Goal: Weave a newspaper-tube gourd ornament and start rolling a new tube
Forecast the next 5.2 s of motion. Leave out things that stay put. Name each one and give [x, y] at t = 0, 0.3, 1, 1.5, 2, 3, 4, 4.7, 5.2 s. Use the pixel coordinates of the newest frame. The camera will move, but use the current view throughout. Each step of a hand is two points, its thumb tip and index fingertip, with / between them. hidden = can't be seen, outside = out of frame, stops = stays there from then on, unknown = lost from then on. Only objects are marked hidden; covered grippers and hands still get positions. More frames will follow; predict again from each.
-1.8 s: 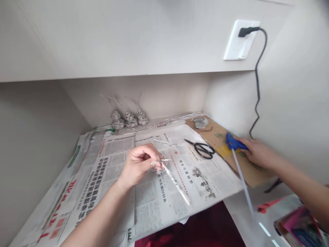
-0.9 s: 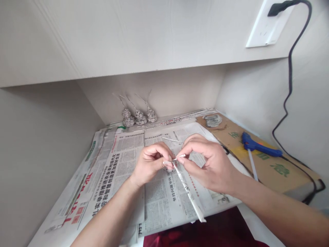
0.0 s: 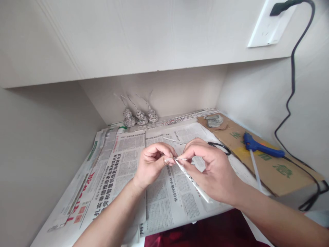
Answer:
woven newspaper gourd with stem: [170, 162] [169, 160] [167, 168] [162, 162] [158, 160] [163, 157] [160, 174] [160, 172] [163, 172]
left hand: [175, 159]/[170, 159] [174, 156]/[169, 156] [177, 154]/[173, 151] [168, 144]/[164, 146] [163, 139]/[160, 136] [171, 150]/[171, 149] [176, 152]/[169, 149] [176, 150]/[168, 148] [178, 155]/[174, 151]
right hand: [182, 162]/[183, 166] [181, 163]/[179, 163] [179, 148]/[179, 149] [168, 141]/[169, 143] [163, 131]/[167, 135] [174, 144]/[174, 143] [168, 144]/[170, 145] [174, 137]/[174, 136] [174, 135]/[185, 148]

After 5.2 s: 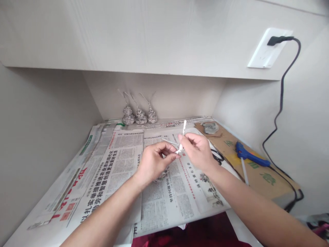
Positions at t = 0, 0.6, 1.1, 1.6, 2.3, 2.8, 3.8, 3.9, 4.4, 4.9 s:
woven newspaper gourd with stem: [164, 170] [167, 164] [164, 161] [162, 156] [159, 157] [159, 157] [158, 159] [158, 158] [164, 149] [163, 149]
left hand: [180, 155]/[176, 152] [178, 155]/[175, 152] [171, 145]/[166, 141] [165, 140]/[160, 134] [168, 146]/[162, 141] [167, 145]/[163, 142] [166, 143]/[165, 146] [166, 143]/[165, 144] [170, 150]/[169, 140] [169, 150]/[167, 145]
right hand: [179, 136]/[187, 149] [179, 143]/[185, 149] [218, 138]/[221, 140] [262, 151]/[271, 164] [260, 162]/[254, 155] [265, 157]/[261, 157] [230, 197]/[236, 205] [210, 180]/[208, 184] [166, 133]/[165, 139] [178, 126]/[175, 132]

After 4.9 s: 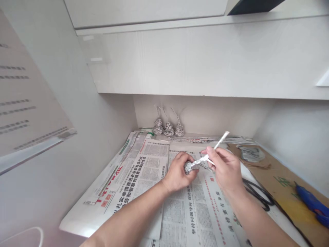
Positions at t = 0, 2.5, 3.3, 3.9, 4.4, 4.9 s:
woven newspaper gourd with stem: [189, 168] [147, 125] [196, 168] [194, 171] [195, 173] [192, 178]
left hand: [196, 170]/[194, 164] [147, 119]/[146, 118] [201, 175]/[198, 156] [202, 180]/[196, 161] [201, 180]/[196, 168] [201, 178]/[195, 172]
right hand: [209, 147]/[204, 153] [198, 157]/[198, 162] [199, 158]/[201, 163] [198, 157]/[201, 165] [199, 157]/[200, 163] [196, 164]/[195, 162]

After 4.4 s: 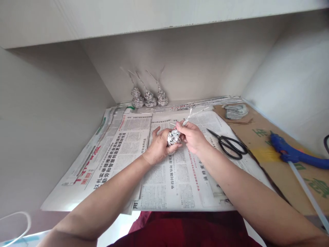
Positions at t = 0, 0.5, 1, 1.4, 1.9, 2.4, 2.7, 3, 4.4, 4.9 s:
woven newspaper gourd with stem: [174, 139] [170, 145] [169, 145] [171, 148] [162, 142] [171, 147] [173, 149] [171, 144] [158, 126] [128, 110]
left hand: [181, 145]/[177, 134] [178, 143]/[174, 138] [180, 151]/[175, 136] [182, 153]/[179, 142] [153, 132]/[168, 130] [171, 140]/[177, 134] [182, 152]/[180, 143] [180, 147]/[177, 134] [156, 124]/[154, 115] [129, 104]/[123, 101]
right hand: [174, 122]/[178, 129] [171, 130]/[173, 129] [171, 129]/[172, 129] [167, 135]/[175, 137] [171, 129]/[170, 129] [173, 128]/[176, 130] [172, 128]/[180, 134] [171, 130]/[178, 132] [176, 128]/[181, 134] [176, 128]/[180, 133]

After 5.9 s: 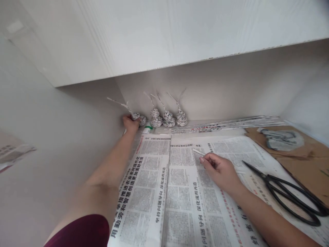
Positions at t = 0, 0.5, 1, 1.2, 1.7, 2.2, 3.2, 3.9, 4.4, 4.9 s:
short newspaper tube offcut: [198, 152] [198, 152] [198, 152] [198, 152] [198, 152] [198, 152] [214, 162] [232, 170] [245, 176] [249, 184]
right hand: [201, 159]/[206, 167] [201, 159]/[205, 166] [201, 159]/[205, 166] [201, 159]/[205, 166] [201, 160]/[205, 166] [204, 157]/[207, 164] [189, 190]/[203, 196] [187, 200]/[200, 203] [189, 201]/[205, 203] [212, 155]/[216, 174]

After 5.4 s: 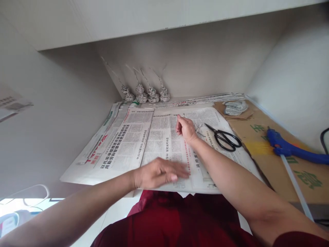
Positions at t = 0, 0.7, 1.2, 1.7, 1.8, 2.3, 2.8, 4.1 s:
long flat newspaper strip: [118, 119] [118, 119] [118, 119] [118, 119] [118, 119] [118, 119] [116, 124] [158, 137]
left hand: [177, 176]/[191, 174] [191, 207]/[201, 175] [184, 225]/[202, 198] [160, 146]/[164, 139] [149, 141]/[150, 141] [110, 146]/[106, 137] [110, 143]/[106, 143] [161, 167]/[155, 164]
right hand: [177, 114]/[178, 126] [182, 110]/[179, 124] [183, 110]/[180, 124] [182, 111]/[180, 124] [179, 112]/[180, 124] [172, 119]/[176, 126] [169, 124]/[172, 125] [164, 127]/[159, 124]

